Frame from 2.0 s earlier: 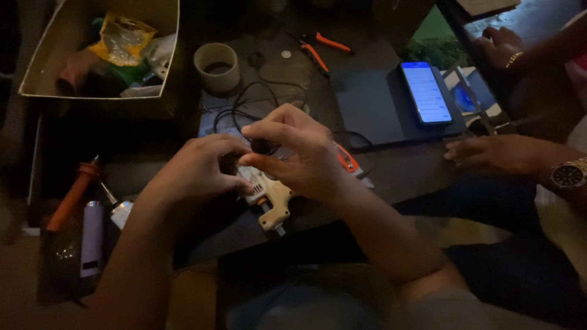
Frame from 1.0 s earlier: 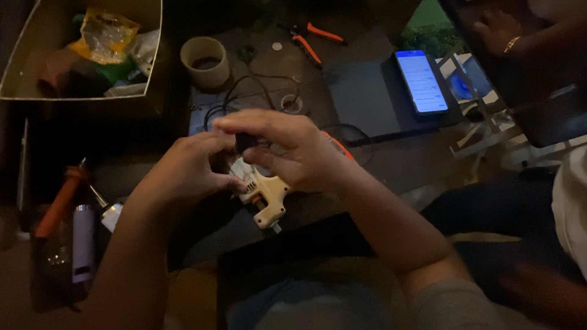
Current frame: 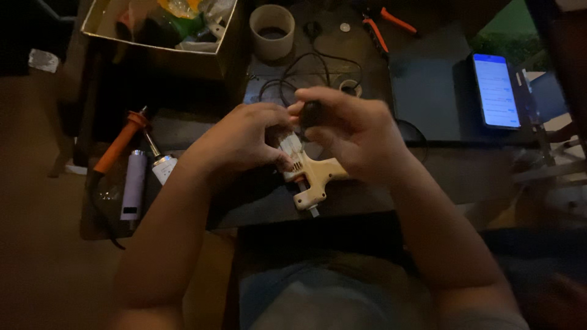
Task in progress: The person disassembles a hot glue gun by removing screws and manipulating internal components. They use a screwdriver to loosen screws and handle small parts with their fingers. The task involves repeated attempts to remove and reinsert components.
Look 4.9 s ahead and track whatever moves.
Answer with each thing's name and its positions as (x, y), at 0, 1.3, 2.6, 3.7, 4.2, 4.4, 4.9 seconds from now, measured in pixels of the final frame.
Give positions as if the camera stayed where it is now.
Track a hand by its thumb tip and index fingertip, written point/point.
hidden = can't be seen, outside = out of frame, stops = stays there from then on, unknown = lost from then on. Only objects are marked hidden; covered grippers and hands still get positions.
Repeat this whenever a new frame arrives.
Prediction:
black-handled screwdriver: (310, 115) (410, 127) (408, 137) (359, 152) (357, 168) (357, 169) (355, 182)
right hand: (306, 131)/(301, 89) (414, 133)/(414, 97) (403, 139)/(409, 110) (372, 151)/(360, 133) (379, 173)/(362, 148) (386, 177)/(363, 148) (346, 201)/(344, 163)

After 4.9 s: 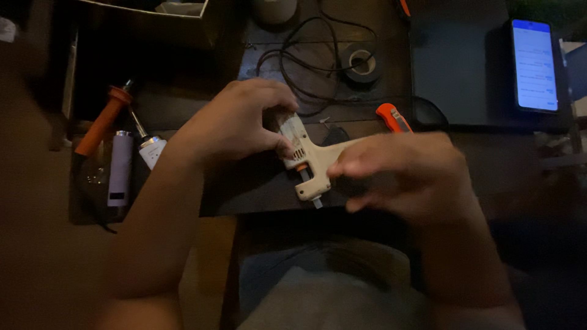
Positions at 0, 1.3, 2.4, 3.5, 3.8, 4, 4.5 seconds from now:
black-handled screwdriver: (356, 183) (395, 145) (354, 164) (337, 174) (339, 171) (334, 178) (324, 184)
left hand: (290, 153)/(293, 109) (285, 130)/(290, 121) (311, 209)/(307, 183) (320, 206)/(306, 187) (319, 204)/(307, 192) (318, 204)/(307, 192) (316, 201)/(306, 184)
right hand: (344, 204)/(343, 162) (395, 163)/(444, 106) (355, 187)/(382, 130) (333, 197)/(351, 143) (336, 192)/(353, 142) (323, 207)/(349, 152) (312, 210)/(323, 170)

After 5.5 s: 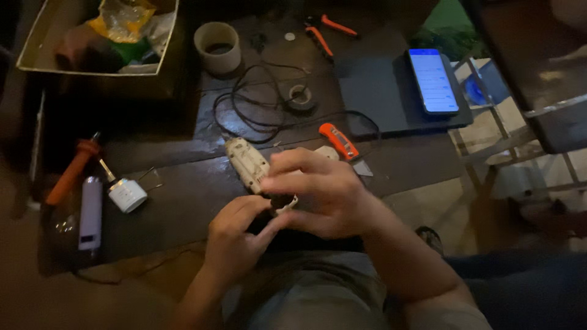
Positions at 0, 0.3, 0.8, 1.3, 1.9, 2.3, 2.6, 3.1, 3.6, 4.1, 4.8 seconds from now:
black-handled screwdriver: (282, 199) (279, 201) (270, 216) (270, 209) (260, 210) (258, 218) (259, 216) (262, 213) (266, 210) (269, 208) (276, 212)
cream hot glue gun: (263, 174) (278, 174) (282, 172) (281, 172) (281, 171) (282, 169) (284, 169) (285, 172) (286, 171) (290, 166) (286, 165)
right hand: (281, 219)/(273, 185) (277, 224)/(277, 186) (272, 232)/(261, 209) (264, 229)/(264, 195) (248, 226)/(249, 196) (257, 235)/(251, 208) (256, 225)/(248, 195) (266, 244)/(248, 227) (274, 230)/(255, 210) (268, 217)/(256, 193) (274, 225)/(259, 200)

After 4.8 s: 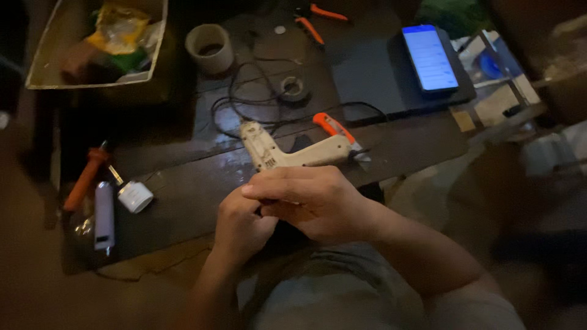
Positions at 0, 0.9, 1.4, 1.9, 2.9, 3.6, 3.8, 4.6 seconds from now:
black-handled screwdriver: (269, 202) (401, 159) (407, 157) (407, 159) (255, 126) (253, 145) (255, 143) (257, 155)
cream hot glue gun: (284, 159) (284, 173) (284, 173) (284, 173) (288, 171) (290, 172) (291, 176) (286, 171)
left hand: (276, 206)/(273, 192) (189, 110)/(184, 110) (205, 106)/(196, 105) (249, 173)/(248, 167) (240, 175)/(244, 153) (260, 159)/(227, 131) (265, 156)/(229, 119) (278, 163)/(231, 101)
right hand: (269, 215)/(251, 191) (400, 148)/(386, 139) (407, 145)/(391, 134) (408, 147)/(394, 137) (264, 140)/(257, 100) (256, 151)/(247, 126) (246, 158)/(243, 125) (242, 170)/(232, 136)

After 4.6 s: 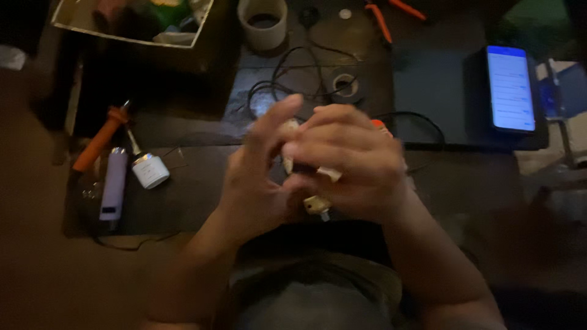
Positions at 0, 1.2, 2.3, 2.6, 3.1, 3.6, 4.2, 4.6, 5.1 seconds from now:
black-handled screwdriver: (304, 169) (318, 151) (318, 166) (326, 163) (340, 157) hidden hidden hidden hidden
cream hot glue gun: (321, 178) (327, 164) (331, 175) (334, 170) (331, 168) (336, 175) (331, 172) stops
left hand: (322, 178)/(290, 101) (321, 166)/(303, 85) (347, 173)/(335, 175) (341, 134)/(325, 171) (334, 138)/(337, 157) (360, 147)/(343, 164) (356, 124)/(332, 167) (360, 129)/(339, 168) (366, 126)/(344, 162)
right hand: (282, 181)/(283, 144) (322, 175)/(321, 144) (356, 181)/(348, 165) (353, 179)/(346, 168) stops

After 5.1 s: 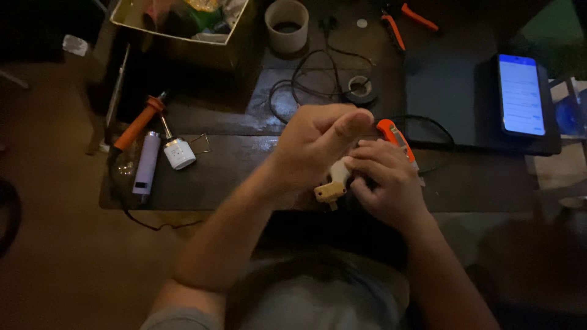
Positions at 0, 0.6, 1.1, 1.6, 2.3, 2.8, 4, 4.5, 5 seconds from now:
black-handled screwdriver: hidden hidden hidden (194, 142) (269, 125) (275, 130) hidden hidden (254, 126)
cream hot glue gun: (339, 171) (338, 171) (340, 171) (331, 159) stops
left hand: (362, 115)/(345, 151) (360, 126)/(341, 162) (359, 123)/(347, 155) (93, 138)/(152, 153) (278, 122)/(282, 102) (308, 112)/(307, 109) (283, 130)/(284, 125) (289, 129)/(291, 120) (281, 114)/(276, 95)
right hand: (356, 174)/(351, 161) (356, 172)/(352, 160) (357, 173)/(352, 160) (269, 64)/(264, 51) (326, 122)/(325, 113) (318, 114)/(324, 109) (337, 163)/(346, 147) stops

